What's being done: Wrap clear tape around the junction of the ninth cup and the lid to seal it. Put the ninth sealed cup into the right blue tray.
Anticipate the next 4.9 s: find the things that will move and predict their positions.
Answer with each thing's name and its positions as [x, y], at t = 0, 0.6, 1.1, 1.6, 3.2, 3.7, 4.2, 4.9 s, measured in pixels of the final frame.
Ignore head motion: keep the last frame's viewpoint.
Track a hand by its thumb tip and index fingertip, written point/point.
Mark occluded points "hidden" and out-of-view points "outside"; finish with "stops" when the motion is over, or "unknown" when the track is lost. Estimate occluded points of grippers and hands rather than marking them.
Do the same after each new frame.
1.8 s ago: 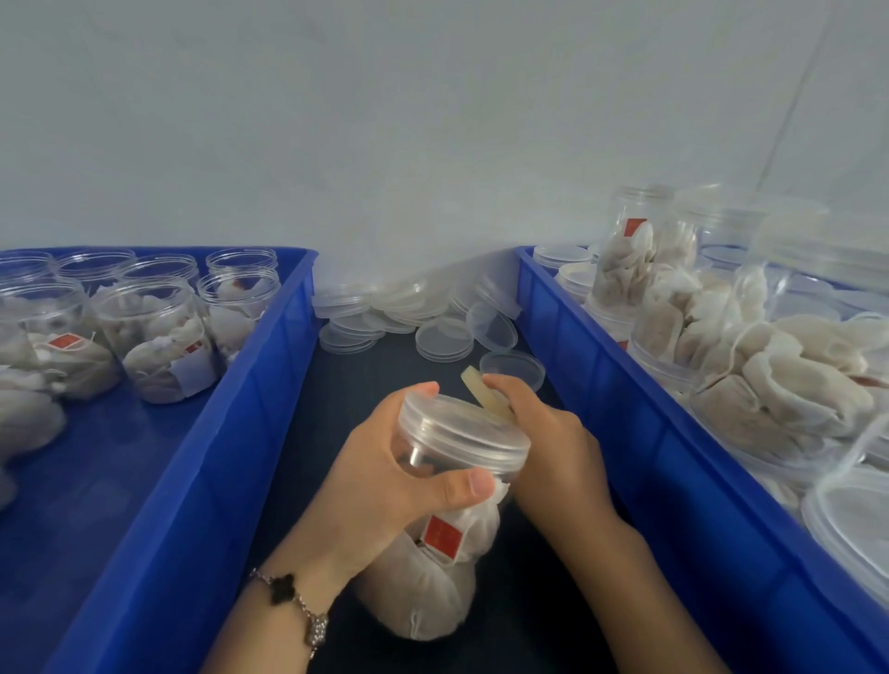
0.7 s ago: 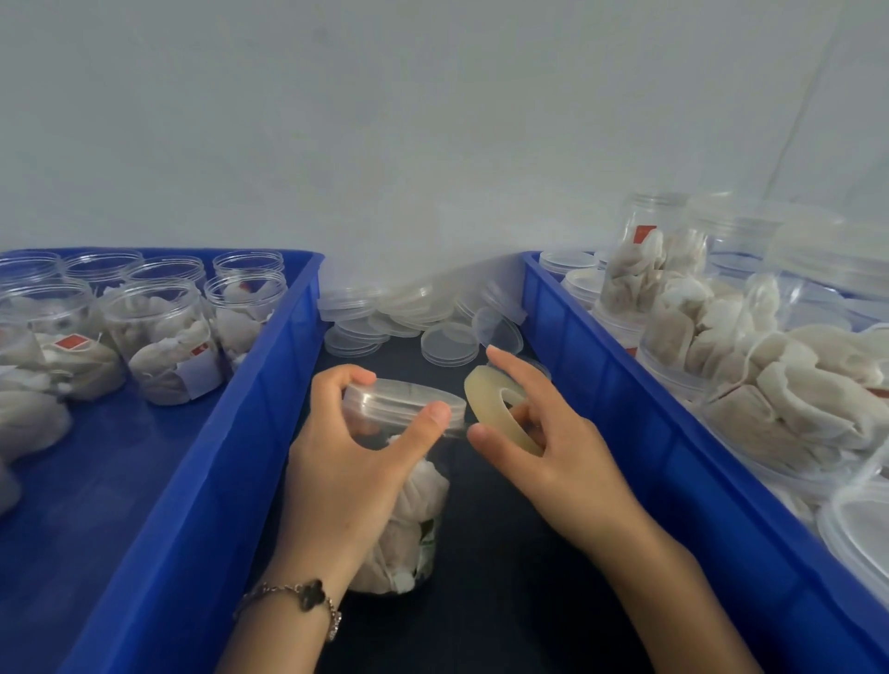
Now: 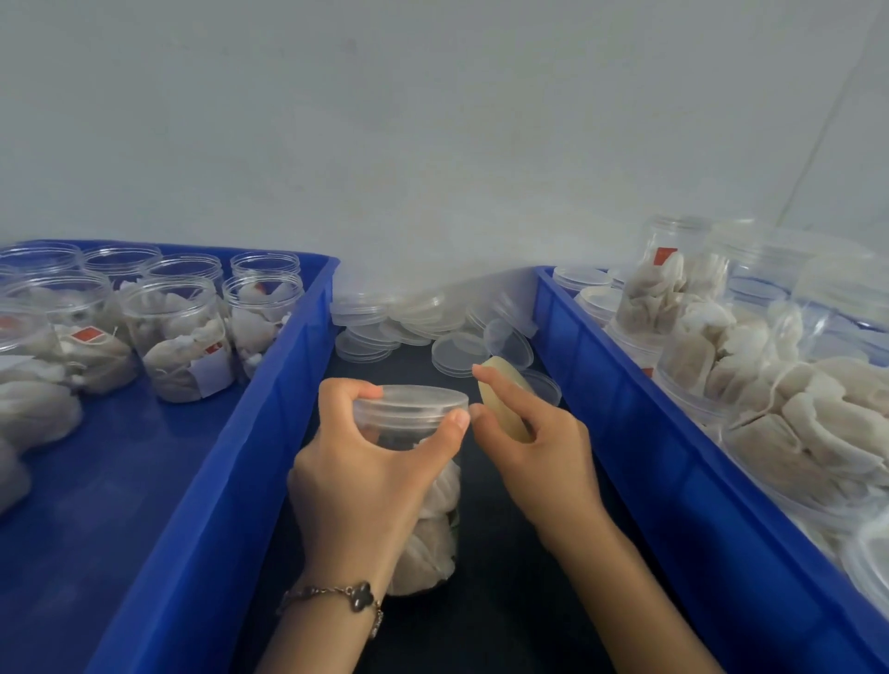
clear lidded cup of white sachets: [414, 486] [400, 451] [416, 463] [439, 482] hidden outside outside outside
roll of clear tape: [508, 399] [493, 407] [506, 377] hidden [504, 437] stops
clear lidded cup of sachets with string: [822, 396] [822, 396] [822, 396] [822, 396] [822, 396] [822, 396] [623, 435] [477, 508]
left hand: [469, 417]/[386, 392] [464, 416]/[383, 340] [469, 395]/[433, 360] [494, 428]/[468, 396] unknown
right hand: [467, 409]/[463, 364] [458, 415]/[455, 368] [463, 386]/[458, 343] [480, 354]/[471, 335] unknown

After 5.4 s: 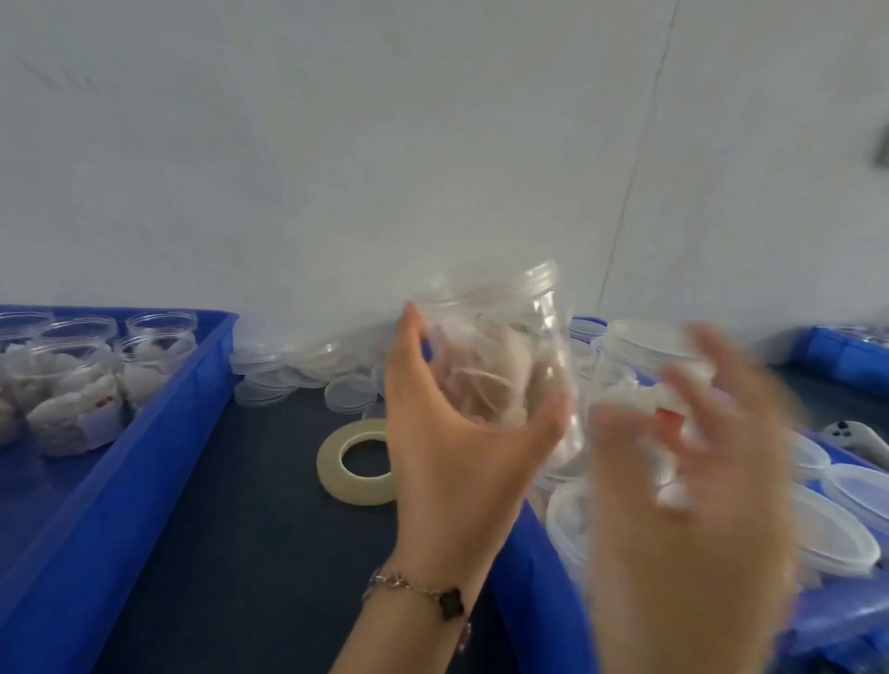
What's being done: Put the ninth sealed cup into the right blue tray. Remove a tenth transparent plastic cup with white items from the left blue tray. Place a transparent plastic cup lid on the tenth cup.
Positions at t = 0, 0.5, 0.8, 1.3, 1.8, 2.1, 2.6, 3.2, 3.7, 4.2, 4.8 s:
clear lidded cup of sachets with string: [497, 368] [581, 398] [578, 396] [584, 402] stops
clear cup of white sachets with label: hidden hidden hidden hidden outside outside outside outside [299, 491] [267, 484] [271, 483]
left hand: [592, 399]/[447, 291] [629, 459]/[553, 337] [619, 435]/[537, 317] [542, 401]/[408, 299] outside outside outside [21, 371]/[25, 378] [327, 497]/[326, 485] [318, 500]/[243, 454] [320, 501]/[241, 454]
right hand: [566, 402]/[677, 301] [641, 399]/[694, 308] [649, 390]/[674, 329] [655, 347]/[772, 256] [65, 472]/[110, 365] outside outside outside/[79, 315] [300, 496]/[341, 442] [374, 455]/[360, 421] [386, 410]/[402, 427]

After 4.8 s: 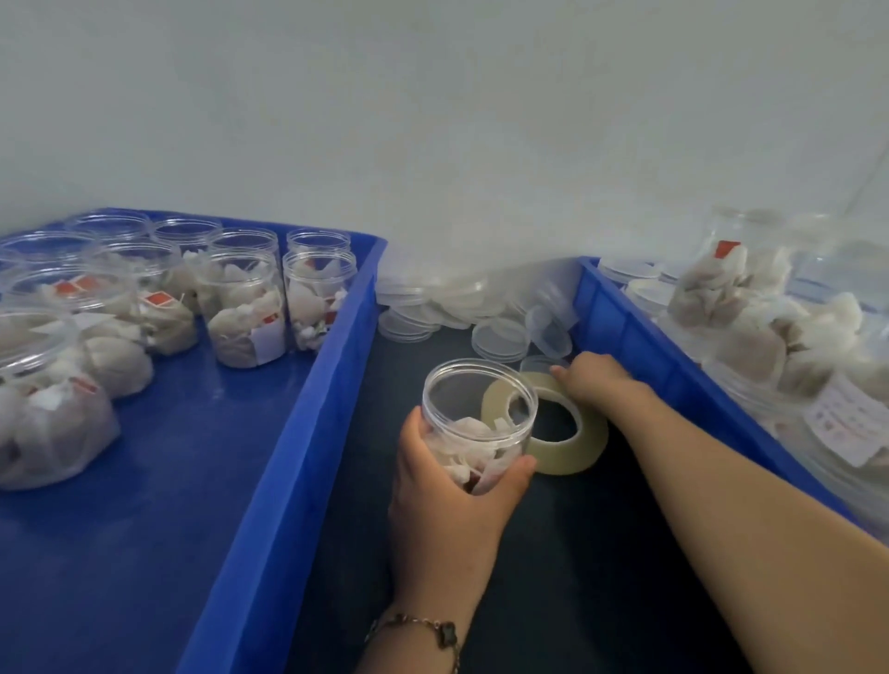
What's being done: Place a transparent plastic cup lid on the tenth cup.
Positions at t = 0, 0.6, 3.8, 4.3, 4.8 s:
clear cup of white sachets with label: [475, 438] [479, 436] [474, 455] [486, 454] [464, 456]
round transparent plastic lid: [543, 368] [545, 324] hidden [481, 394] [462, 407]
left hand: [539, 472]/[430, 396] [545, 465]/[431, 395] [466, 469]/[458, 437] [555, 491]/[464, 418] [522, 467]/[435, 415]
right hand: [551, 364]/[570, 387] [571, 316]/[580, 273] [413, 381]/[430, 380] [418, 406]/[420, 329] [443, 342]/[439, 324]

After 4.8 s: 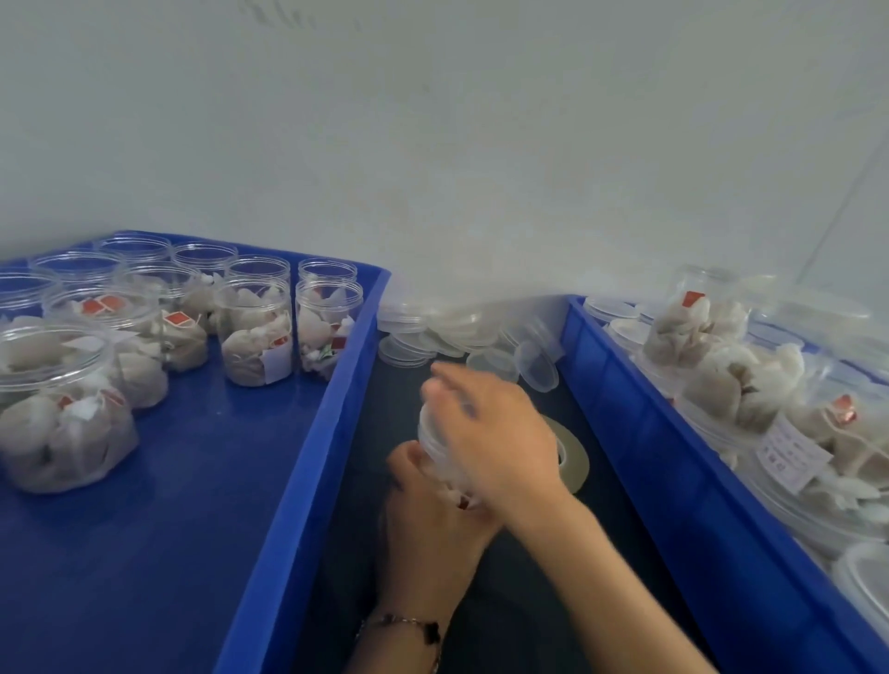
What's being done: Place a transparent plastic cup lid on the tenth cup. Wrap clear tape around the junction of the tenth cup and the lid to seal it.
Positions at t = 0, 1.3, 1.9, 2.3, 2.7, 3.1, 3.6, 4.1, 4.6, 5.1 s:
roll of clear tape: [553, 456] [564, 477] [570, 478] [551, 480] [556, 477] [547, 475] [545, 477] [513, 493] stops
clear cup of white sachets with label: [456, 475] [439, 431] stops
round transparent plastic lid: [456, 431] [442, 389] stops
left hand: [507, 487]/[430, 437] [498, 470]/[494, 433] [500, 466]/[489, 432] [499, 462]/[477, 422] [557, 509]/[518, 424] [547, 513]/[545, 444] [525, 511]/[532, 436] [496, 477]/[489, 458] [508, 484]/[503, 479] [479, 472]/[486, 480]
right hand: [442, 373]/[437, 356] [583, 488]/[561, 480] [600, 507]/[595, 500] [578, 500]/[551, 492] [578, 492]/[547, 478] [566, 490]/[547, 489] [530, 502]/[522, 458] [499, 505]/[490, 478] [498, 500]/[493, 469] [502, 507]/[491, 473]

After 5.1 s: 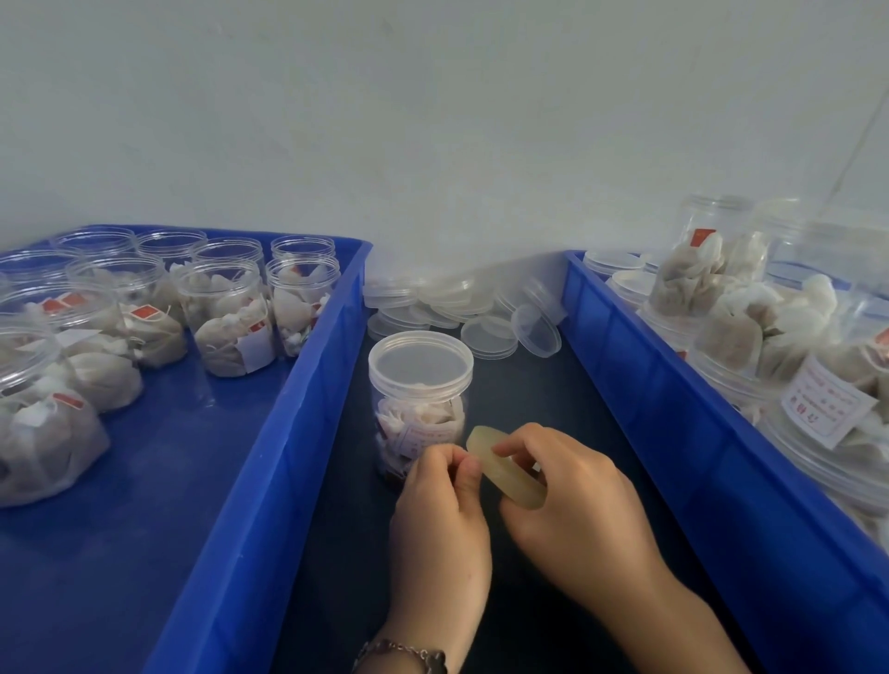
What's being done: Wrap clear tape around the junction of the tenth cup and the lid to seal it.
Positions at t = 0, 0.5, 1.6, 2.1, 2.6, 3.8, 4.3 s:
roll of clear tape: [506, 467] [505, 465] [522, 452] [525, 452] [536, 442] [545, 460] [569, 362]
left hand: [470, 450]/[478, 458] [465, 450]/[478, 457] [454, 465]/[470, 471] [486, 447]/[501, 460] [502, 462]/[511, 468] [450, 442]/[449, 444] [391, 407]/[394, 410]
right hand: [496, 486]/[482, 450] [495, 488]/[480, 447] [509, 477]/[499, 434] [521, 475]/[504, 436] [534, 462]/[522, 425] [528, 522]/[556, 513] [516, 391]/[559, 420]

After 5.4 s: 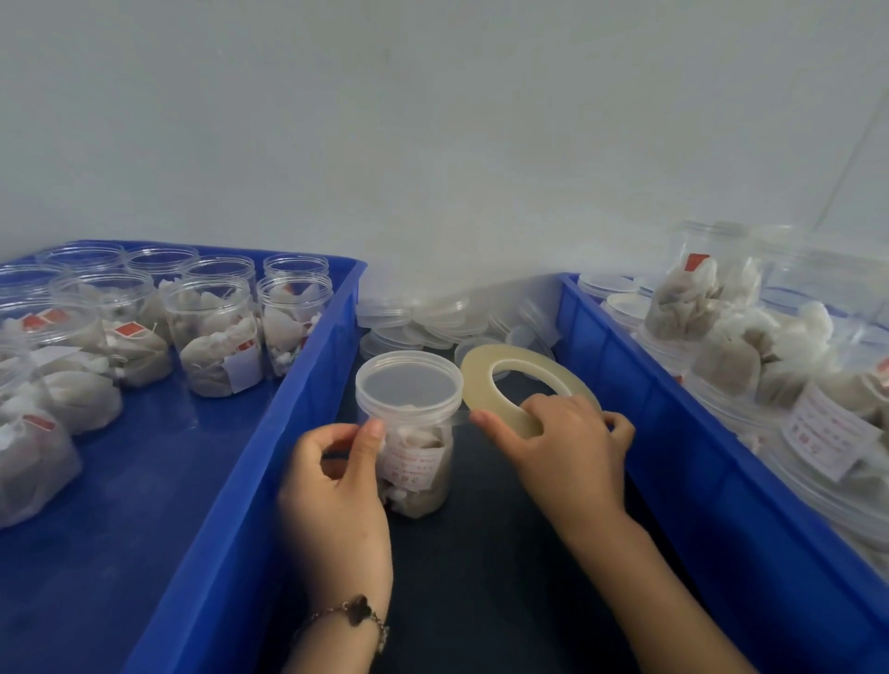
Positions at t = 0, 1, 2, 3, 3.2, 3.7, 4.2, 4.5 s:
roll of clear tape: [529, 396] [528, 409] [556, 418] [560, 411] [547, 420] [535, 443] [546, 428] [538, 442]
clear cup of white sachets with label: [411, 435] [420, 439] [456, 484] [533, 548] [492, 537] [472, 544] [414, 497] [455, 509]
round transparent plastic lid: [408, 385] [422, 388] [461, 402] [538, 441] [511, 440] [481, 446] [418, 407] [458, 411]
left hand: [372, 417]/[362, 424] [423, 432]/[361, 376] [503, 499]/[422, 422] [436, 459]/[529, 526] [447, 442]/[450, 426] [525, 503]/[479, 472] [474, 477]/[371, 383] [500, 499]/[470, 419]
right hand: [479, 414]/[515, 437] [492, 417]/[528, 457] [571, 429]/[569, 428] [583, 442]/[585, 455] [565, 441]/[568, 452] [524, 464]/[543, 443] [560, 447]/[558, 435] [531, 449]/[541, 445]

